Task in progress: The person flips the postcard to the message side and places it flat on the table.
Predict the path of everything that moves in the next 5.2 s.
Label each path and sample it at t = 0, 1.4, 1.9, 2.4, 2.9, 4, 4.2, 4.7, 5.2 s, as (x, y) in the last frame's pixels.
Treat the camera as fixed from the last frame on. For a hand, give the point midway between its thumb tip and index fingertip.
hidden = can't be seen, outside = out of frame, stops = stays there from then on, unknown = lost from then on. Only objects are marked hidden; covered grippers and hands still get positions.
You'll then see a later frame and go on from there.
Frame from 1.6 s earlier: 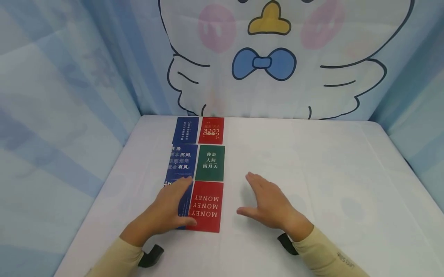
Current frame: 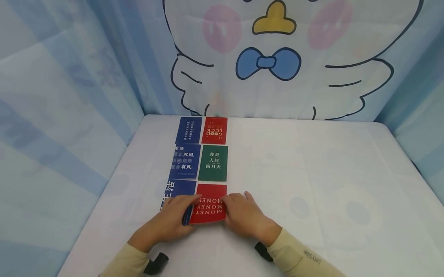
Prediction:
red MONEY postcard with white back: (210, 205) (210, 192) (209, 198) (209, 199) (209, 200) (205, 204) (205, 204) (201, 214) (201, 214)
blue postcard with large characters and white back: (178, 193) (178, 193) (178, 193) (178, 193) (178, 193) (178, 193) (178, 193) (178, 193) (170, 205)
left hand: (201, 209) (201, 189) (203, 194) (203, 195) (203, 196) (202, 200) (201, 200) (178, 208) (170, 214)
right hand: (224, 207) (225, 187) (223, 192) (223, 193) (223, 193) (222, 198) (222, 198) (199, 206) (183, 216)

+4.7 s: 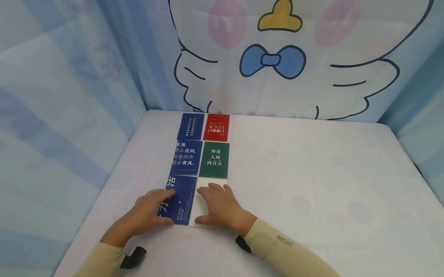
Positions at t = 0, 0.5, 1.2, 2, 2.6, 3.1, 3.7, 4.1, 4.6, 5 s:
blue postcard with large characters and white back: (178, 200) (175, 200) (175, 196) (167, 188) (172, 187) (173, 195) (174, 200) stops
left hand: (179, 205) (171, 210) (168, 199) (153, 182) (158, 184) (163, 189) (166, 194) stops
right hand: (199, 203) (184, 212) (186, 199) (188, 183) (187, 180) (188, 188) (188, 193) stops

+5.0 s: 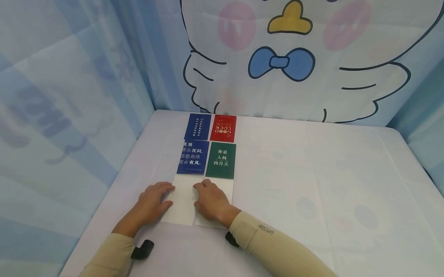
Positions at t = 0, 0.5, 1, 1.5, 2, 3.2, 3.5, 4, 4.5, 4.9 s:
blue postcard with four text lines and white back: (193, 157) (193, 157) (193, 157) (193, 157) (194, 157) (188, 145) (184, 147) (187, 146) (192, 150) (193, 152)
left hand: (175, 194) (175, 195) (179, 183) (190, 164) (192, 161) (178, 146) (177, 145) (177, 141) (182, 145) (184, 148)
right hand: (197, 193) (196, 194) (198, 182) (206, 166) (203, 164) (207, 151) (206, 151) (204, 148) (204, 147) (205, 151)

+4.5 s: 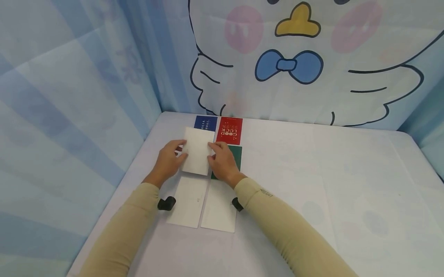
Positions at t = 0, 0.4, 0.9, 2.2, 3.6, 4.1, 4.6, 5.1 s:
blue postcard with four text lines and white back: (198, 152) (199, 154) (200, 156) (199, 160) (200, 161) (200, 155) stops
left hand: (188, 147) (190, 150) (192, 153) (192, 158) (194, 159) (212, 161) (222, 170) (222, 172)
right hand: (210, 149) (211, 153) (211, 157) (210, 164) (209, 162) (232, 168) (235, 171) (235, 174)

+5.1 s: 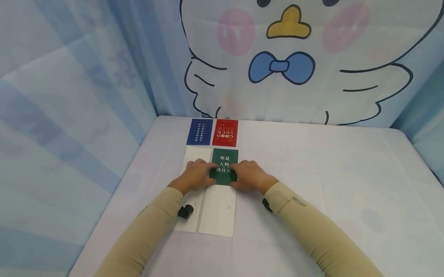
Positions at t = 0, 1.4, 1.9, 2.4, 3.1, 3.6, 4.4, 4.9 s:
green postcard with white back: (224, 166) (224, 161) (227, 156) (227, 157) (226, 163) (226, 166) stops
left hand: (218, 174) (214, 159) (214, 147) (217, 151) (218, 160) (219, 163) (219, 165) (221, 157)
right hand: (231, 175) (238, 159) (243, 152) (240, 153) (239, 159) (239, 163) (238, 165) (237, 161)

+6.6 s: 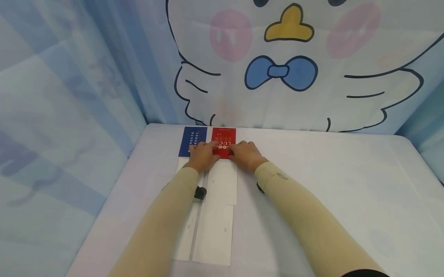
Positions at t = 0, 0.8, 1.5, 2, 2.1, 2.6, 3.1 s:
red GOOD LUCK postcard with white back: (223, 143) (224, 142) (228, 139) (228, 133) (228, 134) (227, 138) (227, 142)
left hand: (220, 150) (221, 148) (217, 135) (216, 131) (218, 132) (219, 139) (220, 142)
right hand: (231, 155) (235, 149) (242, 134) (243, 132) (242, 133) (239, 139) (239, 143)

